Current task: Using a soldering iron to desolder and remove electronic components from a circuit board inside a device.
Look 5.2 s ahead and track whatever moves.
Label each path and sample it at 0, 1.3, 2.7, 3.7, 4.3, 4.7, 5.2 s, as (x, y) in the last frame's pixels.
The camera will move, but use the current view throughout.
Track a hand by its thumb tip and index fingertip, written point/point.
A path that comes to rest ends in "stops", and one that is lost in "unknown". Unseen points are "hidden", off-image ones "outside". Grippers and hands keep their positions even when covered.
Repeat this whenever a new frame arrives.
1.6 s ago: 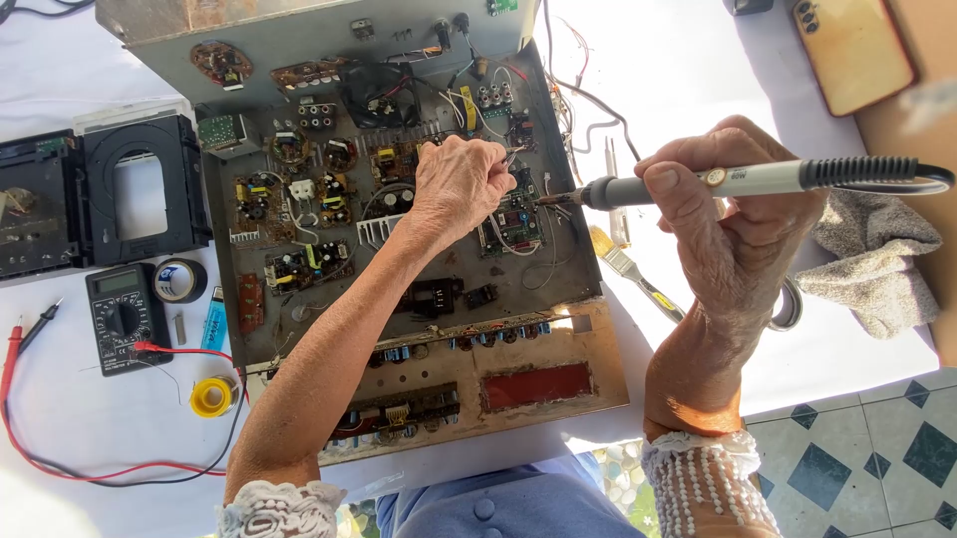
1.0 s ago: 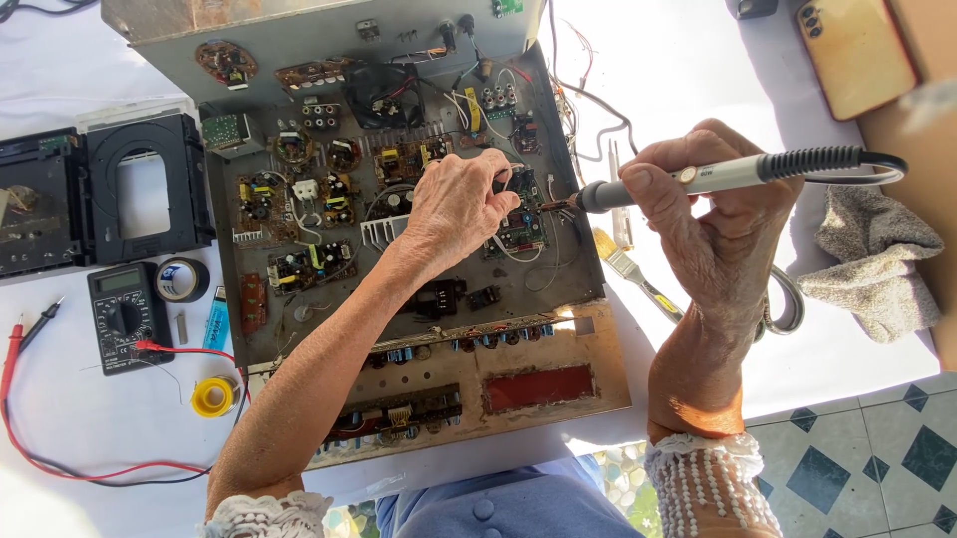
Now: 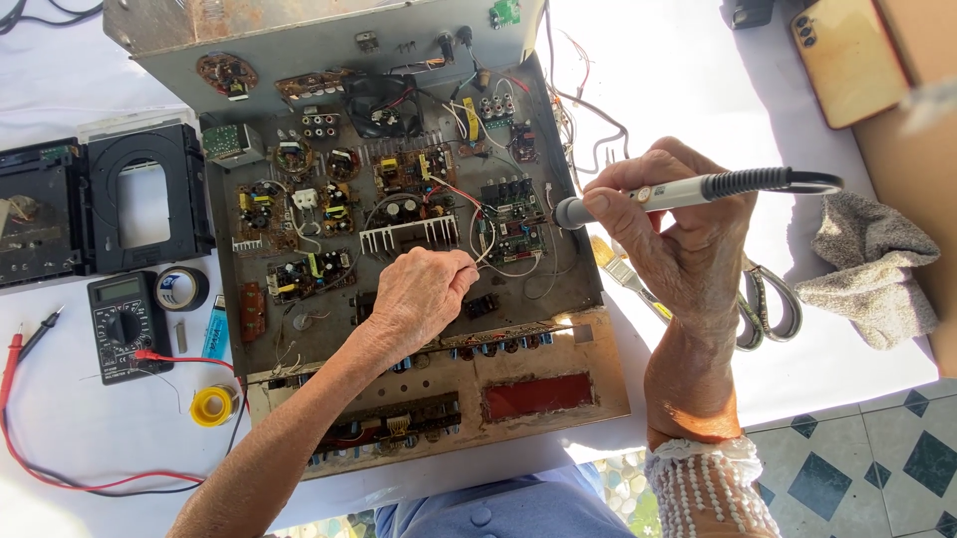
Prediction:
white and grey soldering iron: (673, 194) (587, 216) (516, 223) (528, 197) (559, 221) (572, 232) (580, 231)
thin white wire: (484, 248) (457, 257) (491, 187) stops
left hand: (470, 268)/(460, 289) (406, 291)/(413, 284) (432, 302)/(428, 299) (435, 300)/(431, 296) (437, 300)/(431, 294) (476, 246)/(497, 224) (466, 247)/(481, 234)
right hand: (594, 193)/(597, 191) (529, 227)/(537, 235) (480, 254)/(487, 242) (496, 229)/(499, 225) (513, 237)/(520, 231) (513, 246)/(517, 232) (521, 246)/(525, 231)

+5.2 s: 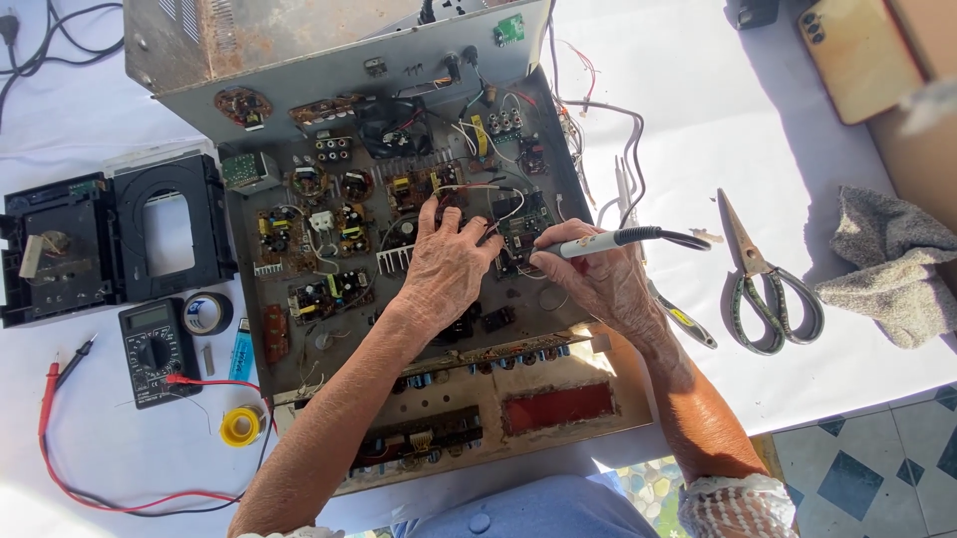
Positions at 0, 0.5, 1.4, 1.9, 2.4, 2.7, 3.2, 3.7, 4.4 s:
white and grey soldering iron: (591, 244) (579, 237) (533, 238) (542, 232) (545, 224) stops
right hand: (533, 261)/(537, 245) (523, 250)/(527, 240) (532, 263)/(527, 257) (506, 257)/(517, 248) (509, 252)/(522, 247) (513, 256)/(521, 251) stops

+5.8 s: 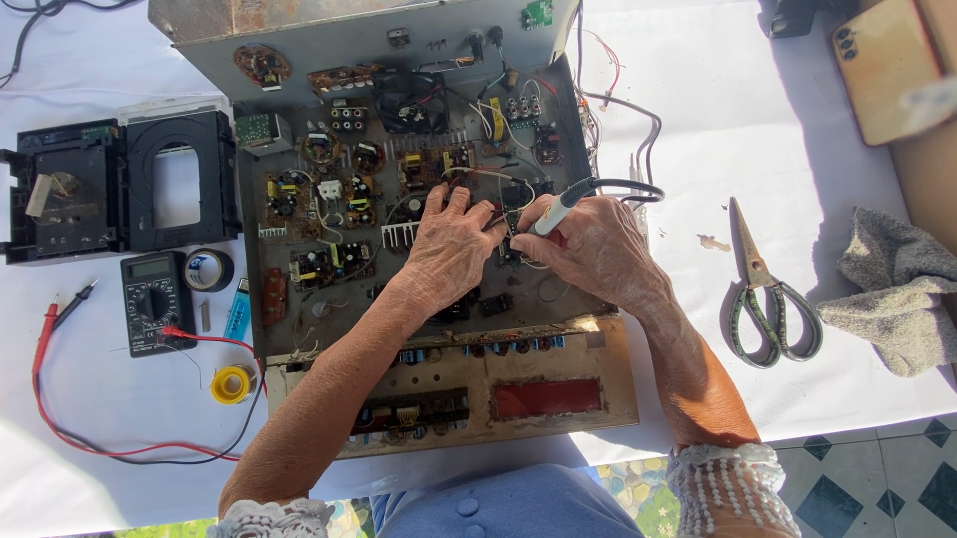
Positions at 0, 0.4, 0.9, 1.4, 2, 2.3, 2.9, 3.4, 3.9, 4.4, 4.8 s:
white and grey soldering iron: (553, 215) (556, 218) (552, 218) (551, 222) (544, 226) (541, 230) (537, 227) (536, 231) (510, 221) (528, 170) (533, 171)
left hand: (487, 243)/(500, 231) (487, 243)/(500, 230) (487, 243)/(499, 230) (487, 243)/(500, 230) (487, 242)/(499, 231) (486, 242)/(502, 232) (486, 243)/(500, 229) (486, 242)/(498, 233) (488, 241)/(483, 243) (489, 245)/(497, 233) (485, 245)/(499, 233)
right hand: (521, 238)/(532, 236) (523, 240)/(526, 234) (520, 242)/(524, 234) (517, 246)/(517, 237) (518, 246)/(516, 236) (517, 251)/(517, 243) (515, 251)/(519, 242) (510, 252)/(509, 243) (502, 251)/(503, 230) (498, 225)/(515, 212) (498, 231)/(508, 217)

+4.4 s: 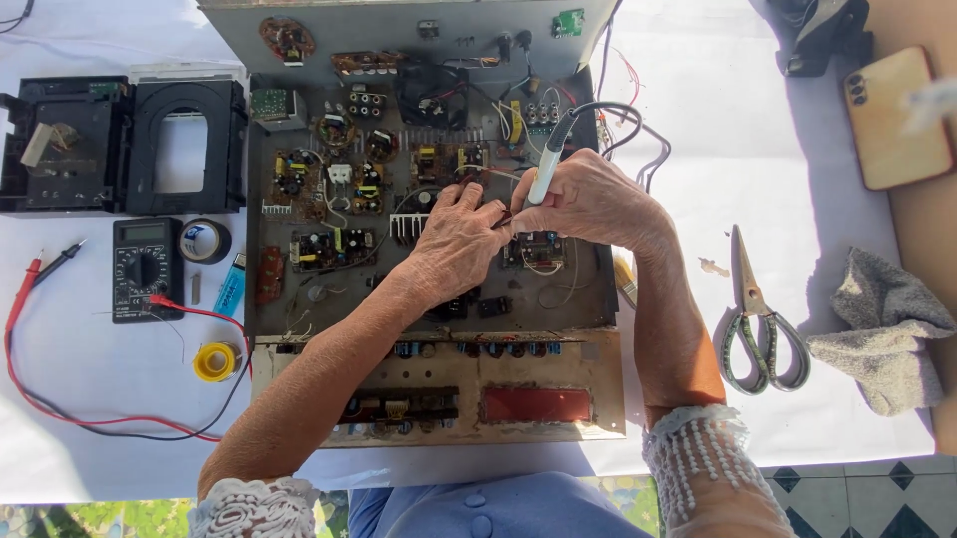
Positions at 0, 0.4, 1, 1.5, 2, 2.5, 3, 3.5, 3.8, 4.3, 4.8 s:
white and grey soldering iron: (544, 173) (550, 175) (553, 172) (550, 165) (551, 166) (561, 170) (565, 176) (565, 185) (562, 186) stops

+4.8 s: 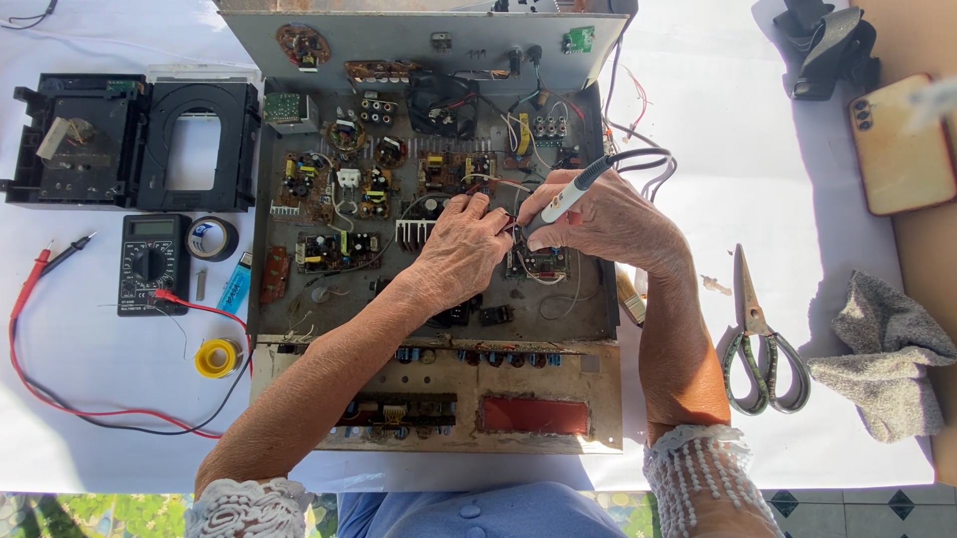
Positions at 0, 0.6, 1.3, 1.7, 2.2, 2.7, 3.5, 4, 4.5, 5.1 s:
white and grey soldering iron: (564, 200) (564, 202) (576, 206) (615, 211) (623, 254) (595, 243) (596, 227) (606, 203) stops
thin white wire: hidden hidden (525, 240) (539, 260) (546, 244) (538, 213) (552, 222) stops
left hand: (494, 248)/(498, 242) (498, 247)/(499, 241) (512, 240)/(522, 232) (537, 225)/(557, 219) (582, 177)/(573, 221) (501, 143)/(526, 121) (505, 195)/(496, 195) (506, 198)/(497, 201) (547, 286)/(544, 275) (576, 326)/(577, 276)
right hand: (522, 248)/(522, 223) (522, 258)/(523, 233) (532, 263)/(534, 238) (561, 269)/(559, 239) (544, 288)/(531, 259) (551, 272)/(553, 252) (567, 272)/(565, 245) (572, 252)/(583, 227) (570, 261)/(578, 231) (574, 253)/(594, 228)

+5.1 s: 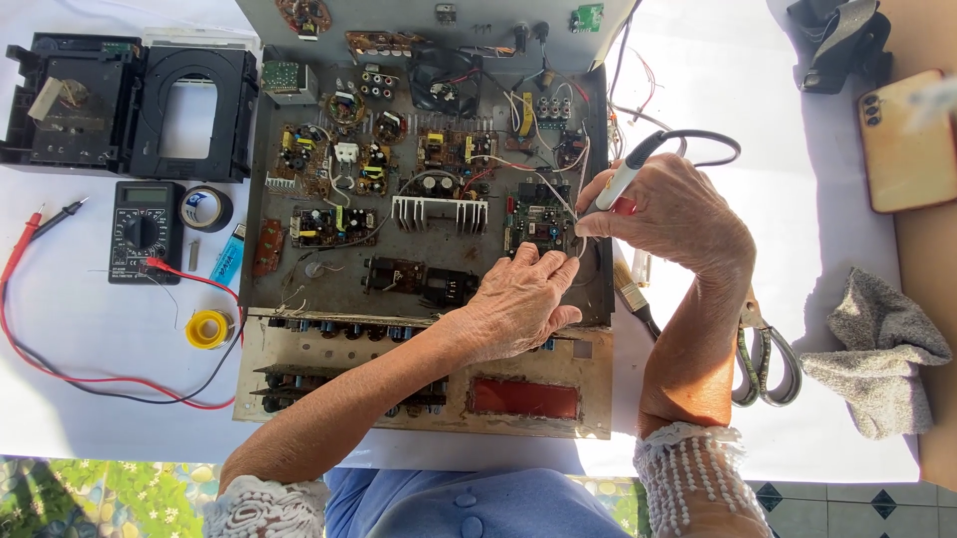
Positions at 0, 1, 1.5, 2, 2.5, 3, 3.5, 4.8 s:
white and grey soldering iron: (616, 185) (614, 187) (611, 200) (624, 201) (667, 181) (648, 175) (588, 191) (603, 250)
left hand: (572, 312)/(576, 262) (596, 312)/(565, 274) (474, 288)/(478, 262) (420, 329)/(412, 294) (411, 339)/(395, 322) (427, 349)/(407, 306) (458, 344)/(455, 325) (460, 340)/(458, 310)
right hand: (575, 236)/(596, 212) (567, 238)/(584, 212) (557, 243)/(560, 216) (557, 246)/(556, 212) (577, 213)/(576, 190) (571, 206)/(576, 190) (539, 228)/(543, 218) (557, 240)/(571, 242)

